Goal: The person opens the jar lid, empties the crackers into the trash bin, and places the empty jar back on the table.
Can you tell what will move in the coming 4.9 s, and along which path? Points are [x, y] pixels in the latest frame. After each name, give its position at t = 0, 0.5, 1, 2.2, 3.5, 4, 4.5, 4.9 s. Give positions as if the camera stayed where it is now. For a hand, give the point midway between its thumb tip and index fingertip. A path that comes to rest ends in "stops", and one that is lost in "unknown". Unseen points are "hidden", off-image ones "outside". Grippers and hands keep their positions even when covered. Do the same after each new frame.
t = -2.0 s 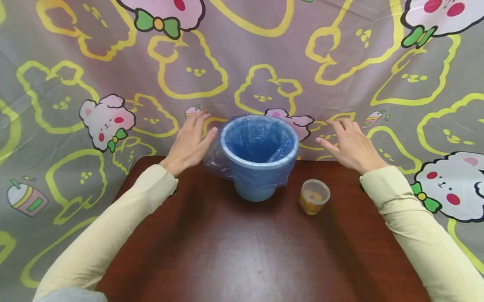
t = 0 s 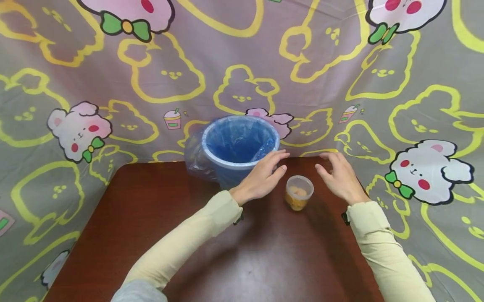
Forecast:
left hand: [288, 161] [291, 171] [286, 174] [291, 182] stops
right hand: [320, 160] [312, 168] [311, 176] [308, 183] [307, 187] stops

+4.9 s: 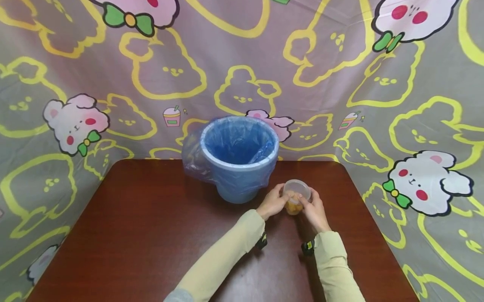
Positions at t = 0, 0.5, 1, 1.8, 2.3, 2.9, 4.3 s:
clear plastic cracker jar with lid: [295, 197] [294, 198] [293, 200] [292, 203] [290, 204] [290, 205] [288, 207]
left hand: [288, 189] [288, 190] [288, 192] [287, 193] [287, 194] [286, 196] [282, 200]

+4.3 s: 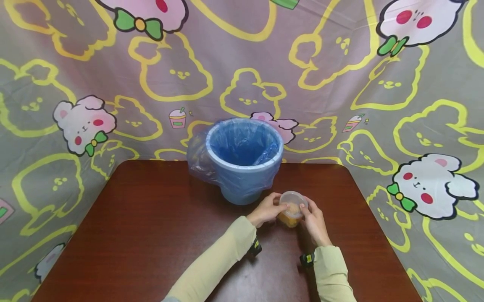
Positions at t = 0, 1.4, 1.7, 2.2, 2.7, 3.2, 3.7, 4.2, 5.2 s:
clear plastic cracker jar with lid: [292, 209] [285, 213] [283, 214] [281, 214] [277, 215] [274, 216] [269, 217] [265, 218] [255, 221]
left hand: [286, 202] [283, 204] [281, 206] [278, 206] [276, 207] [273, 208] [268, 207] [262, 207] [251, 209]
right hand: [302, 201] [295, 202] [292, 202] [289, 202] [286, 202] [282, 203] [278, 205] [273, 206] [264, 208]

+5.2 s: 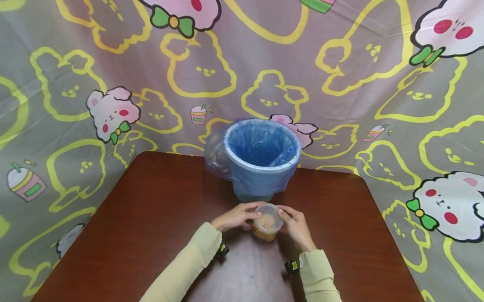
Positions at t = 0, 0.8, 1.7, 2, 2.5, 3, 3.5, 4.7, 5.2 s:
clear plastic cracker jar with lid: [267, 222] [260, 223] [253, 224] stops
left hand: [264, 210] [257, 210] [250, 210] [250, 210] [253, 210] [256, 212] [263, 221] stops
right hand: [276, 210] [270, 211] [265, 212] [264, 212] [264, 215] [261, 221] [258, 221] stops

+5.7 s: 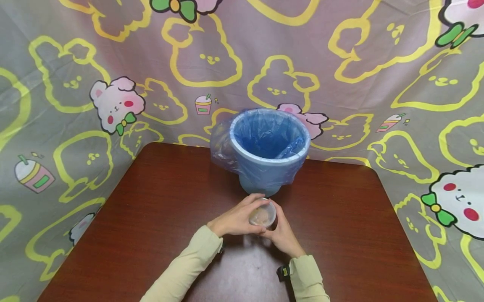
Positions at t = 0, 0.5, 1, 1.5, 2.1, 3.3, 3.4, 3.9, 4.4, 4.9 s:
left hand: [267, 216] [268, 216] [268, 216] [268, 214] [261, 214] [258, 213] [258, 213] [255, 213] stops

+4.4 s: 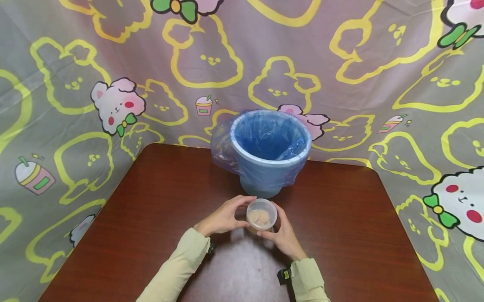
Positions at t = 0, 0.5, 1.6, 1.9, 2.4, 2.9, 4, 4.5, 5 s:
left hand: [253, 213] [253, 212] [257, 214] [260, 215] [264, 216] [267, 217] [264, 218] [262, 218] [258, 217]

